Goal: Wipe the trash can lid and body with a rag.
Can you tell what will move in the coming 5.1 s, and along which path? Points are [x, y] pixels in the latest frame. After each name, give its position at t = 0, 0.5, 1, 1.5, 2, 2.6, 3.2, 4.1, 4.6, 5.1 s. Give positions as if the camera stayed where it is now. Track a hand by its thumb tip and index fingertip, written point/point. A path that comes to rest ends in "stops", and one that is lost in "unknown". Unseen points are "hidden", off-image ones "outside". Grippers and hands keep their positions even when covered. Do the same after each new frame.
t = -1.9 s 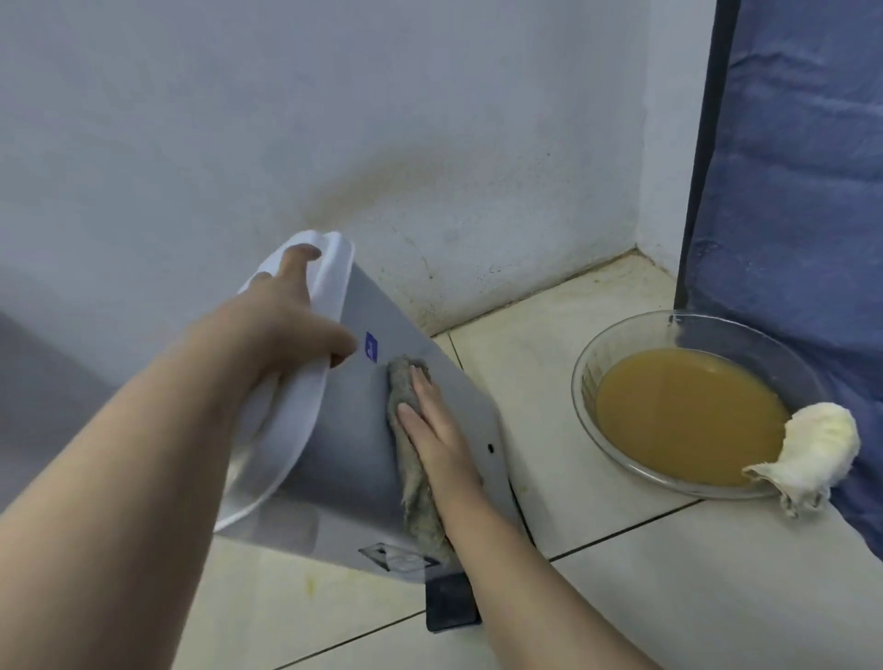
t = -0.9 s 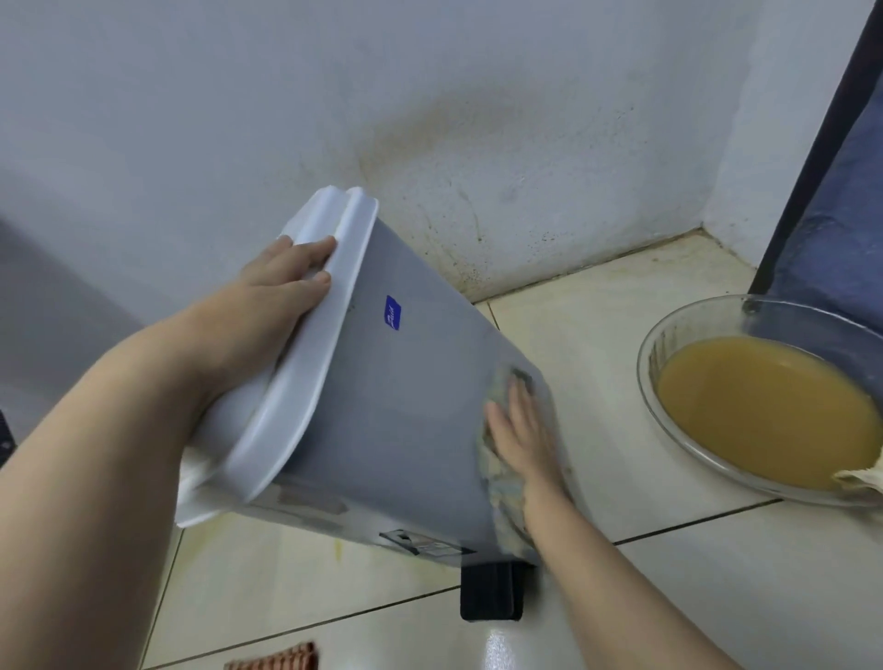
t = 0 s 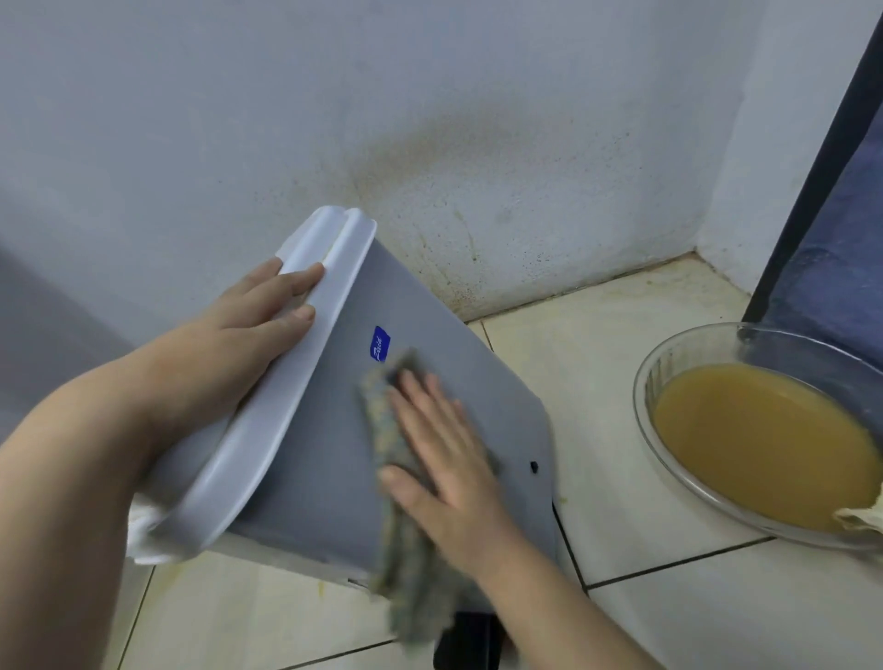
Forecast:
gray pedal trash can with white lid: [348, 426] [347, 420] [354, 419] [341, 427] [335, 423] [344, 432] [344, 437] [340, 438] [365, 434] [376, 432]
gray-blue and yellow striped rag: [411, 497] [386, 413] [415, 330] [471, 521] [363, 530] [390, 353] [487, 517] [375, 415] hidden hidden
left hand: [319, 303]/[339, 259] [321, 321]/[338, 259] [331, 310]/[360, 251] [290, 329]/[311, 273] [293, 327]/[320, 270] [313, 309]/[330, 262] [301, 324]/[332, 270] [324, 311]/[339, 265] unknown
right hand: [379, 463]/[390, 380] [347, 360]/[365, 287] [404, 272]/[421, 245] [459, 500]/[472, 440] [319, 543]/[342, 439] [359, 302]/[391, 260] [479, 455]/[517, 419] [316, 349]/[352, 278] unknown

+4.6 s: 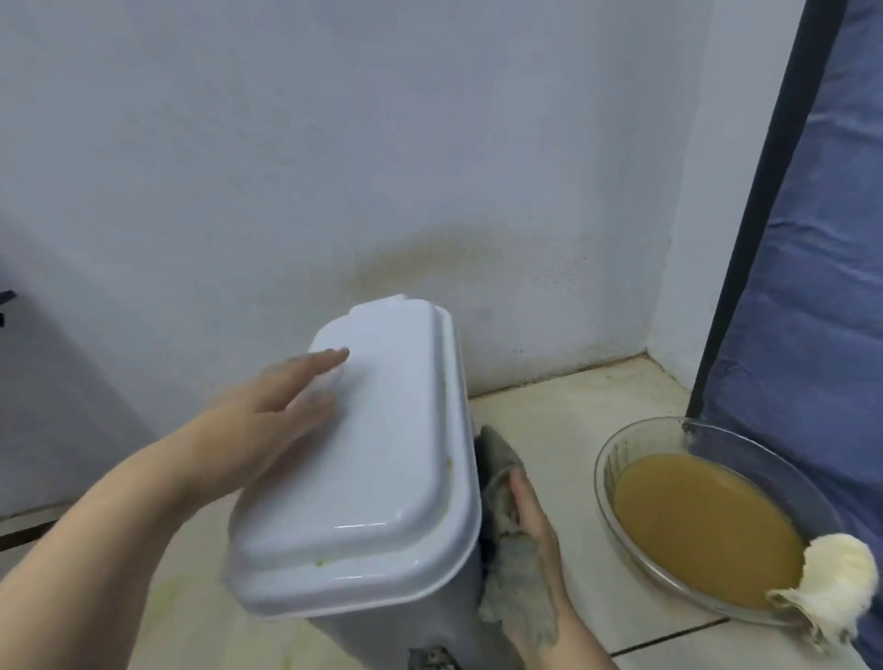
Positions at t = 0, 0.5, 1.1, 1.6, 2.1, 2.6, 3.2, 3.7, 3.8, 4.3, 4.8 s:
gray pedal trash can with white lid: [355, 502] [358, 505] [343, 500] [351, 495] [339, 487] [352, 482] stops
gray-blue and yellow striped rag: hidden hidden [352, 524] [394, 403] [411, 417] [425, 404] [425, 383] [429, 387] [435, 373] [281, 195] [353, 392]

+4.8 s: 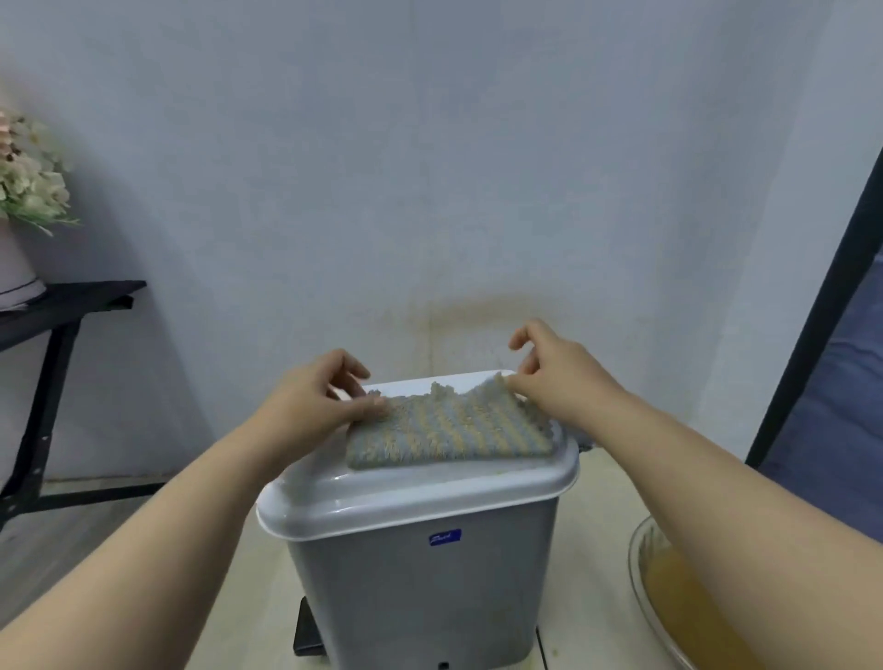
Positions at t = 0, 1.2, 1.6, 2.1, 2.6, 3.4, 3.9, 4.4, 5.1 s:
gray pedal trash can with white lid: [425, 522] [425, 522] [425, 522] [441, 531] [463, 524] [384, 495] [381, 499] [384, 498] [376, 498]
gray-blue and yellow striped rag: [448, 426] [560, 424] [587, 485] [529, 615] [539, 545] [424, 492] [421, 490] [426, 471] [407, 475]
left hand: [387, 392]/[374, 383] [433, 403]/[431, 371] [509, 423]/[519, 388] [648, 466]/[583, 421] [533, 397]/[534, 355] [402, 332]/[398, 342] [396, 335]/[396, 342] [405, 342]/[402, 344] [389, 335]/[387, 346]
right hand: [510, 375]/[507, 353] [524, 356]/[513, 358] [599, 439]/[576, 418] [542, 563]/[539, 544] [538, 507]/[560, 475] [397, 540]/[399, 463] [407, 556]/[390, 494] [400, 432]/[400, 377] [392, 437]/[405, 383]

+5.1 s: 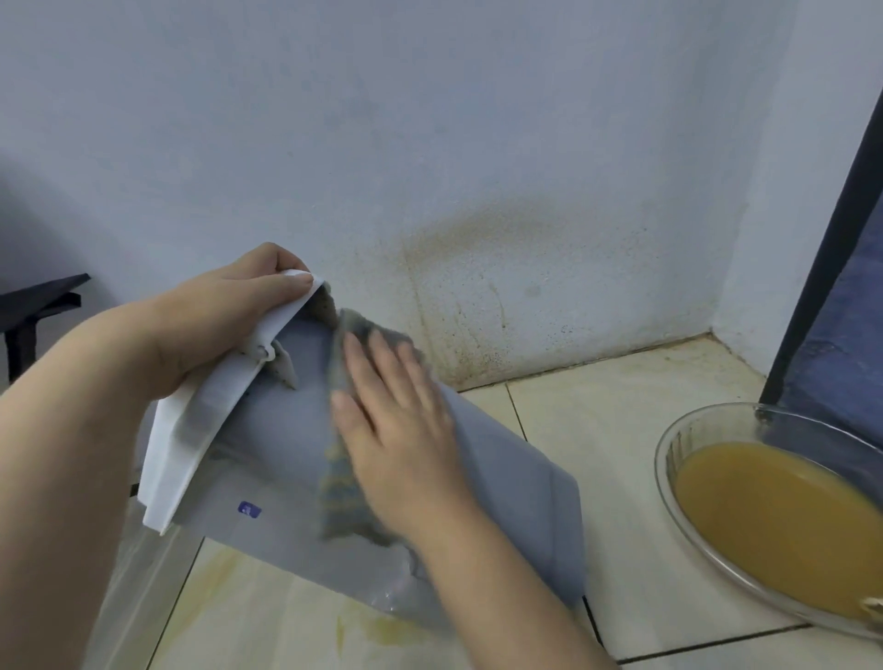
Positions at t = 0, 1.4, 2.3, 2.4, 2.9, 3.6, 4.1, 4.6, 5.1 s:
gray pedal trash can with white lid: [345, 463] [423, 464] [423, 464] [423, 464] [405, 444] [404, 479] [414, 481] [408, 471] [447, 477]
gray-blue and yellow striped rag: [366, 435] [608, 365] [523, 367] [552, 362] [504, 425] [463, 520] [476, 463] [482, 590] [489, 541]
left hand: [315, 276]/[319, 289] [390, 361]/[383, 322] [373, 366]/[373, 324] [366, 361]/[374, 321] [420, 360]/[408, 325] [406, 370]/[411, 326] [415, 369]/[423, 328] [513, 429]/[478, 333] [435, 397]/[421, 308]
right hand: [339, 396]/[353, 330] [599, 305]/[560, 273] [466, 310]/[474, 267] [492, 317]/[505, 271] [472, 344]/[476, 311] [475, 434]/[475, 368] [464, 378]/[469, 325] [486, 534]/[492, 502] [484, 498]/[490, 453]

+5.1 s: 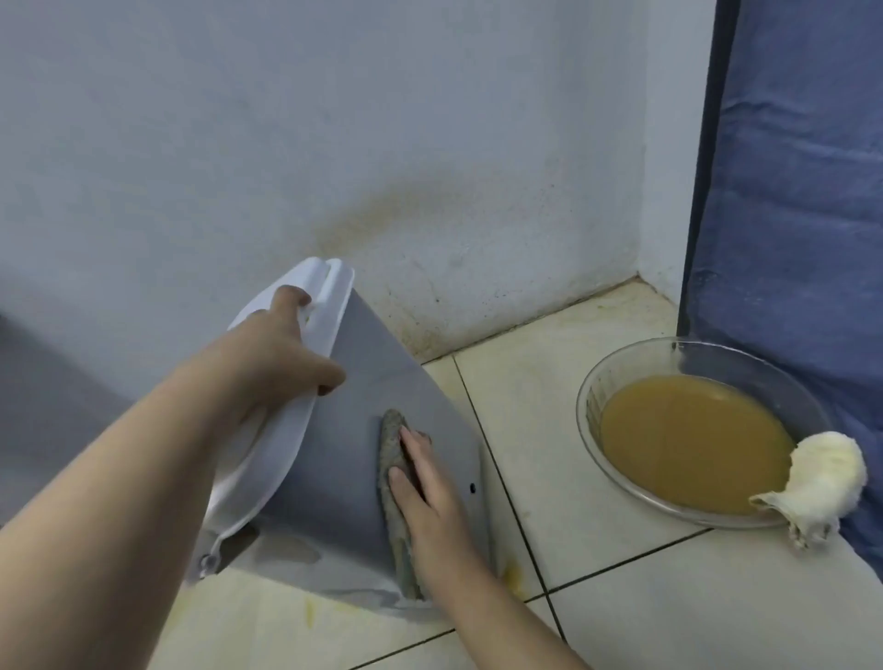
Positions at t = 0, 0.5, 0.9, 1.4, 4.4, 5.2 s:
gray pedal trash can with white lid: [345, 453] [259, 470] [264, 471] [258, 470] [298, 439] [318, 438]
gray-blue and yellow striped rag: [397, 504] [431, 544] [264, 516] [230, 503] [276, 461] [335, 323]
left hand: [324, 380]/[307, 297] [206, 379]/[199, 330] [205, 373]/[199, 325] [202, 376]/[200, 323] [286, 357]/[282, 323] [267, 373]/[267, 320]
right hand: [389, 466]/[394, 424] [435, 508]/[441, 472] [250, 497]/[255, 433] [212, 465]/[224, 397] [323, 401]/[328, 356] [321, 281]/[319, 256]

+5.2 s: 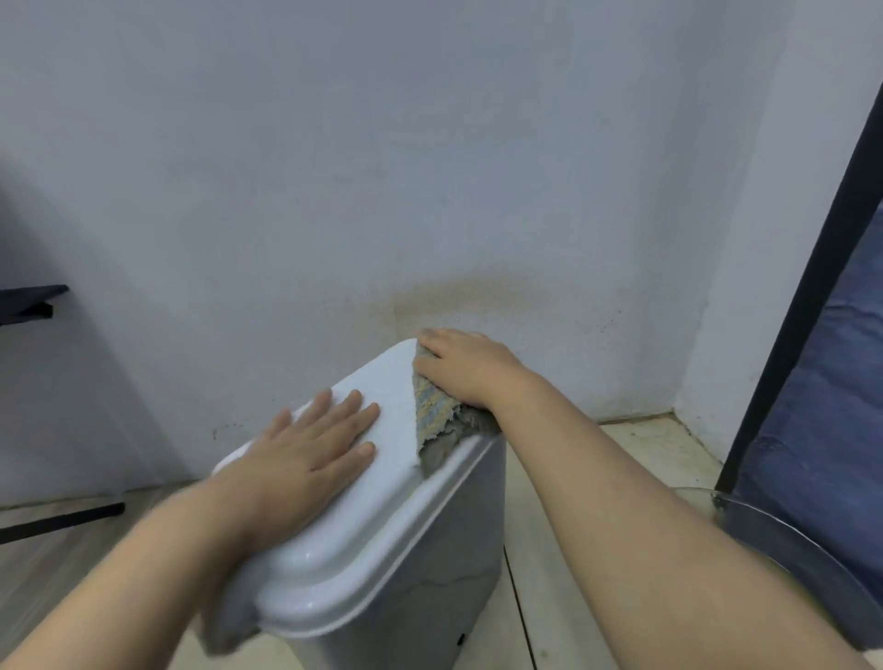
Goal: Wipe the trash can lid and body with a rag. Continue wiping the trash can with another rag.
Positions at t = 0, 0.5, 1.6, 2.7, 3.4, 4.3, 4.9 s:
gray pedal trash can with white lid: [373, 518] [342, 538] [358, 528] stops
gray-blue and yellow striped rag: [441, 407] [442, 463] [764, 585] [741, 586] stops
pale yellow rag: outside outside outside [793, 421] [393, 447] [394, 486] [473, 513]
left hand: [366, 443]/[375, 386] [352, 440]/[359, 394] [760, 541]/[740, 535] [704, 378]/[700, 375] [310, 434]/[321, 391] [306, 434]/[316, 388] [311, 441]/[328, 392]
right hand: [420, 356]/[417, 329] [400, 393]/[388, 359] [811, 557]/[800, 544] [809, 347]/[834, 363] [374, 466]/[361, 416] [399, 517]/[364, 464] [482, 572]/[451, 501]

